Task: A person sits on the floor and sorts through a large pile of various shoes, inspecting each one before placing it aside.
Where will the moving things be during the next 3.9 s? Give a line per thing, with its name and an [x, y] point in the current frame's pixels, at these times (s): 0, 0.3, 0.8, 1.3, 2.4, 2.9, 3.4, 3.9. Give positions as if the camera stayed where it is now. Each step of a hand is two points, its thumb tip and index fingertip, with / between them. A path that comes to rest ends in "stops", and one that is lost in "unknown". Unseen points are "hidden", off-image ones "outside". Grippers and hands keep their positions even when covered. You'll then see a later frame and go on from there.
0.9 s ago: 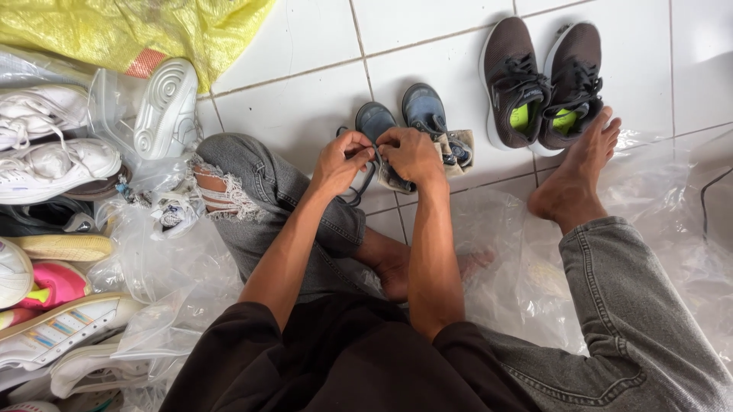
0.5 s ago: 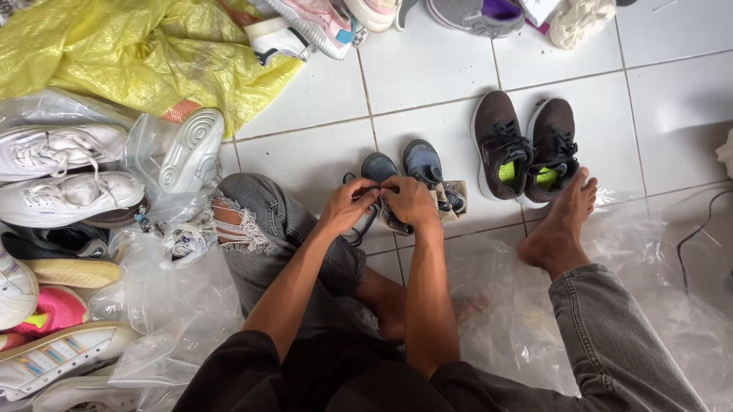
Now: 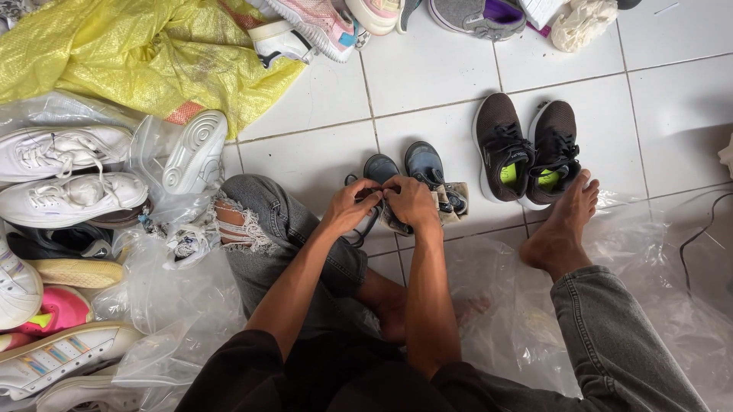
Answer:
right hand: [387, 191]/[383, 188] [389, 189]/[384, 186] [391, 192]/[385, 189] [392, 189]/[384, 187] [418, 168]/[405, 169] [538, 187]/[503, 178] [601, 248]/[552, 230] [617, 291]/[581, 274]

